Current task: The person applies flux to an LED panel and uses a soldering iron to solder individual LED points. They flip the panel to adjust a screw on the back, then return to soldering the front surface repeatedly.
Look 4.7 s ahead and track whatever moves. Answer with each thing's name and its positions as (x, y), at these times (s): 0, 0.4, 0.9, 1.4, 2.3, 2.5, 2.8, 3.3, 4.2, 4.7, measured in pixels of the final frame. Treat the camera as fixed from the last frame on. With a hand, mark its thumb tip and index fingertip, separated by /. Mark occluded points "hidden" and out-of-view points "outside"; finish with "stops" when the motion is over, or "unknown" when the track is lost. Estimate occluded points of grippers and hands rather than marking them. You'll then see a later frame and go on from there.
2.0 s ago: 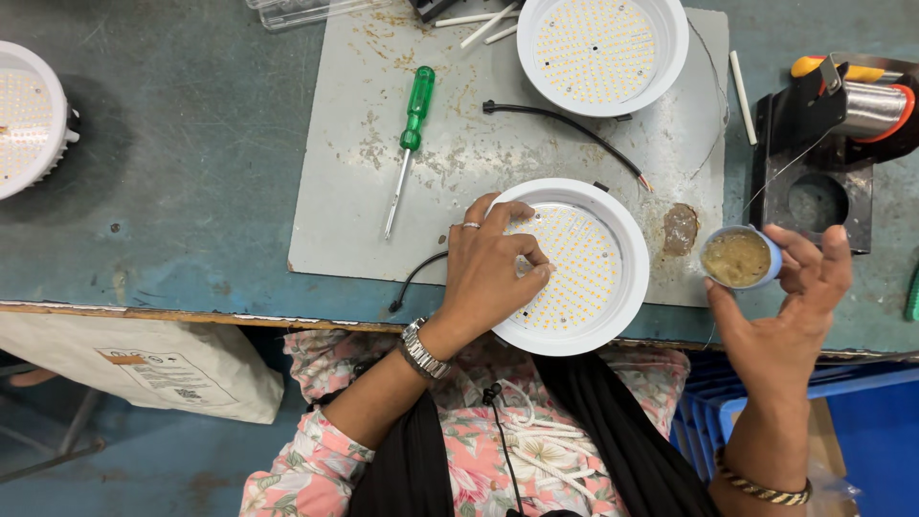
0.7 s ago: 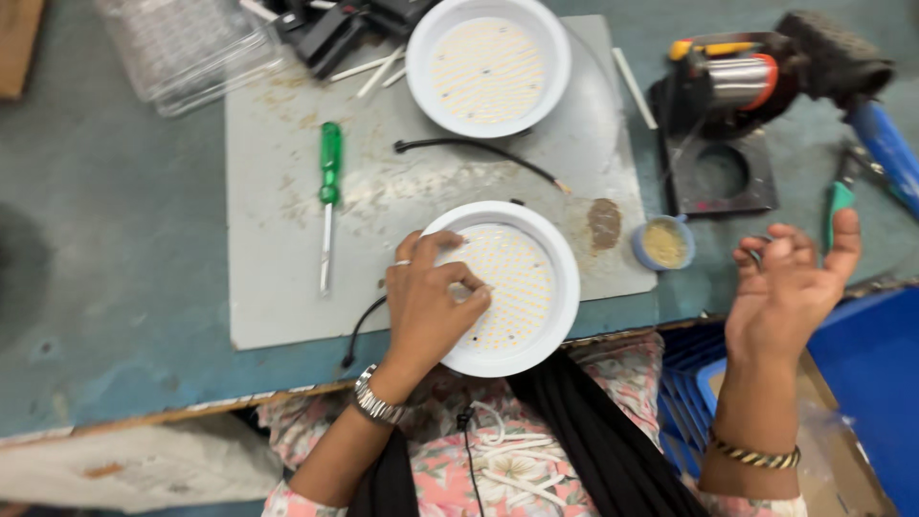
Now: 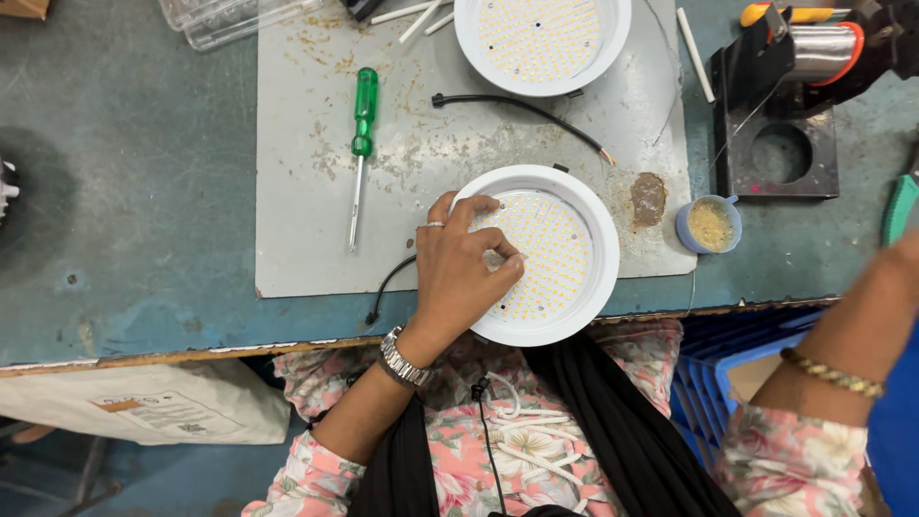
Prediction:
blue-handled soldering iron: (911, 145) (862, 161) (791, 129) (785, 129) (805, 232) (781, 242) (754, 243) (698, 246) (687, 244) (680, 239)
right hand: outside/(903, 149) (881, 149)/(867, 157) (821, 117)/(825, 117) (814, 117)/(816, 122) (849, 212)/(817, 230) (813, 219)/(783, 232) (789, 219)/(762, 237) (668, 228)/(672, 236) (656, 225)/(664, 232) (646, 224)/(656, 230)

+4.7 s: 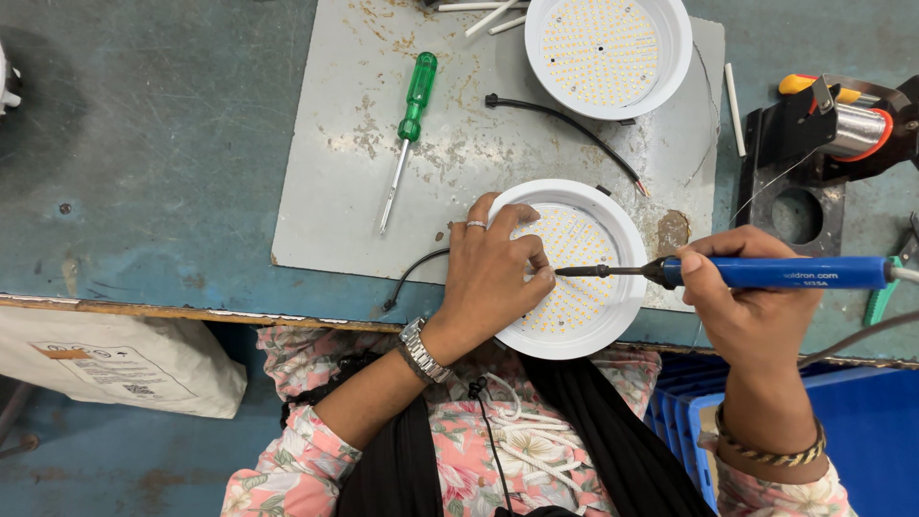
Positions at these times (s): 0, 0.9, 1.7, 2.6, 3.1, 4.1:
blue-handled soldering iron: (725, 271) (740, 269) (671, 243) (616, 262) (602, 256) (599, 261)
round white LED panel with cable: (560, 269) (560, 269) (559, 276) (498, 290) (517, 290) (517, 292)
left hand: (540, 271)/(531, 272) (538, 272)/(531, 271) (495, 307)/(488, 286) (529, 217)/(542, 185) (498, 296)/(503, 283) (504, 303)/(509, 295)
right hand: (687, 252)/(693, 259) (709, 247)/(713, 258) (672, 269)/(671, 234) (566, 304)/(605, 274) (581, 300)/(597, 261) (578, 304)/(593, 266)

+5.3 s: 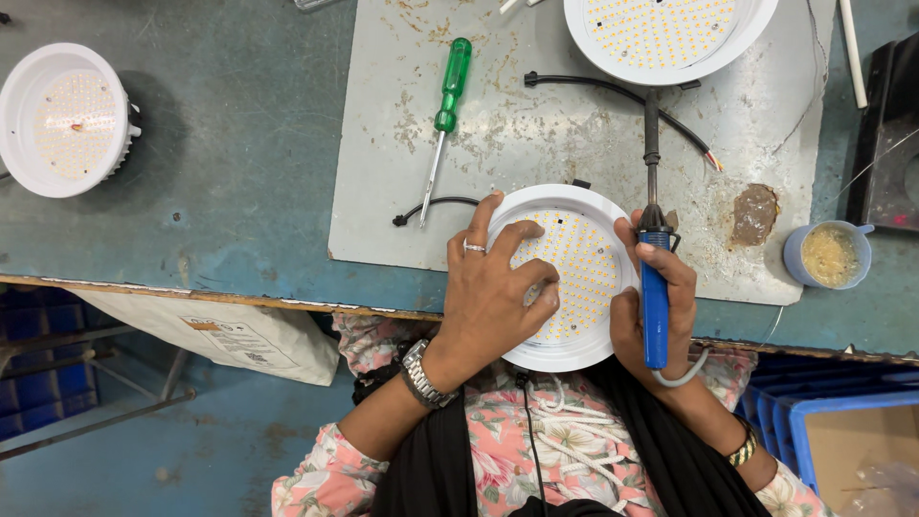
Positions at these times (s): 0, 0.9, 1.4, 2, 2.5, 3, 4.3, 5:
small blue flux cup: (827, 256) (827, 256) (827, 256) (818, 255) (651, 286) (578, 272) (562, 284) (699, 262)
blue-handled soldering iron: (653, 241) (656, 240) (669, 246) outside (758, 277) (645, 244) (631, 252) (835, 287)
left hand: (552, 288)/(548, 280) (542, 284)/(540, 278) (542, 288)/(540, 280) (531, 289)/(529, 281) (537, 287)/(530, 282) stops
right hand: (632, 292)/(644, 250) (632, 293)/(646, 247) (632, 290)/(658, 261) (767, 273)/(912, 262) (632, 319)/(734, 284) (585, 305)/(614, 271) (584, 318)/(601, 284) (693, 300)/(819, 283)

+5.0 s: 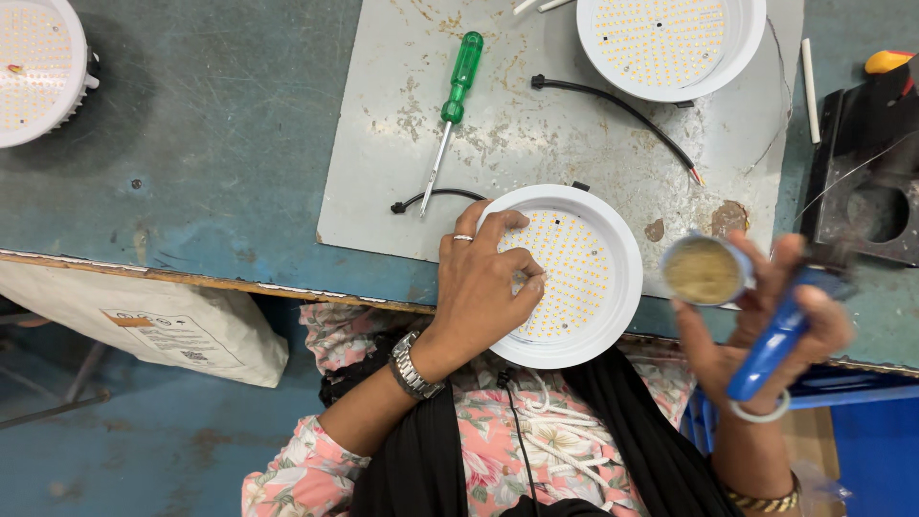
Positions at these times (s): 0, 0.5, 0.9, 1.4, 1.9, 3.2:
small blue flux cup: (707, 270) (784, 272) stops
blue-handled soldering iron: (801, 299) (869, 312) (878, 320) (761, 330) (711, 305) (698, 310)
right hand: (674, 305)/(795, 294) (743, 290)/(870, 301) (786, 302)/(888, 301) (783, 321)/(808, 302) (668, 285)/(670, 278) (646, 291)/(652, 285)

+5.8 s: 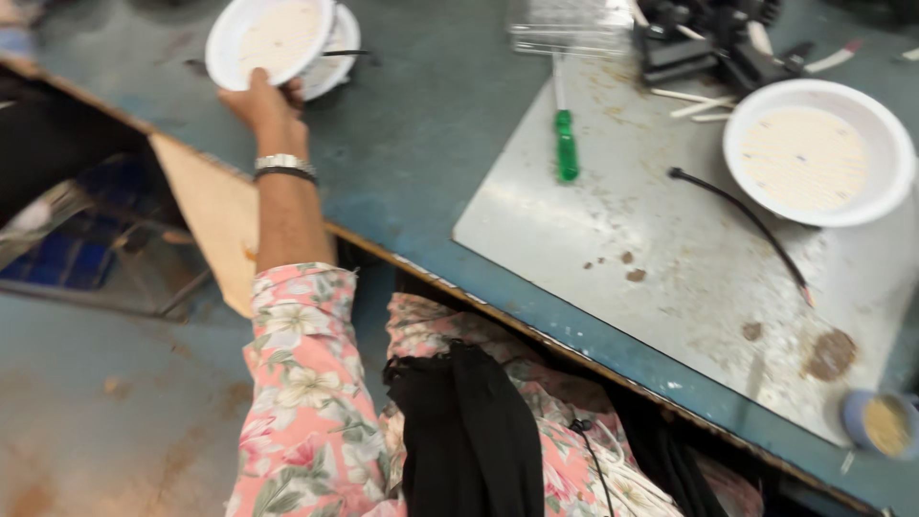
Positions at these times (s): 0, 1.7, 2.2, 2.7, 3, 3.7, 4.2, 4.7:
round white LED panel: (816, 154) (819, 160) (697, 97) (598, 224) (440, 225) (456, 264) (459, 288) (465, 298)
green-handled screwdriver: (563, 121) (563, 121) (563, 121) (563, 121) (563, 121) (676, 193) (551, 347) (579, 375)
left hand: (251, 36)/(218, 30) (760, 245)/(823, 196) (624, 121)/(649, 102) (520, 234)/(560, 213) (429, 266)/(430, 225) (446, 313)/(441, 278) (451, 347)/(454, 340) (461, 373)/(460, 360)

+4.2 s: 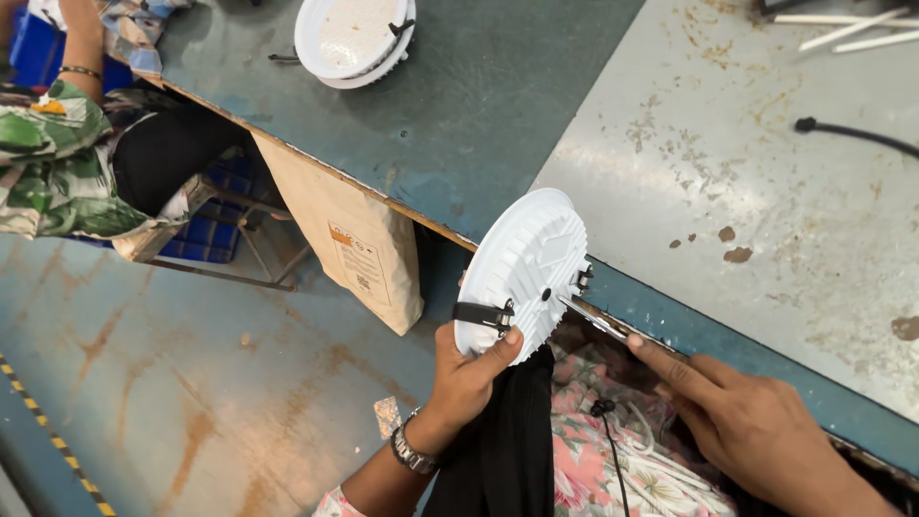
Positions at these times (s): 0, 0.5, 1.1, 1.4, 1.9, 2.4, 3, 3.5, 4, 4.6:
round white LED panel: (523, 277) (527, 289) (513, 258) (514, 277) (507, 293) (509, 300) (512, 303) (513, 292) (533, 237) (531, 252)
green-handled screwdriver: (632, 339) (665, 370) (654, 334) (658, 363) (640, 383) (643, 388) (646, 417) (638, 386) (651, 320) (673, 170)
left hand: (518, 335)/(522, 327) (528, 363)/(528, 348) (518, 332)/(516, 304) (510, 350)/(513, 319) (512, 359)/(515, 340) (520, 367)/(524, 350) (514, 370)/(519, 350) (515, 364)/(516, 337) (523, 304)/(515, 258) (505, 299)/(500, 252)
right hand: (669, 406)/(632, 333) (708, 423)/(641, 357) (689, 398)/(629, 321) (698, 413)/(634, 362) (689, 424)/(621, 376) (644, 415)/(619, 372) (678, 422)/(621, 375) (630, 407)/(603, 358) (673, 373)/(642, 306) (714, 195)/(714, 156)

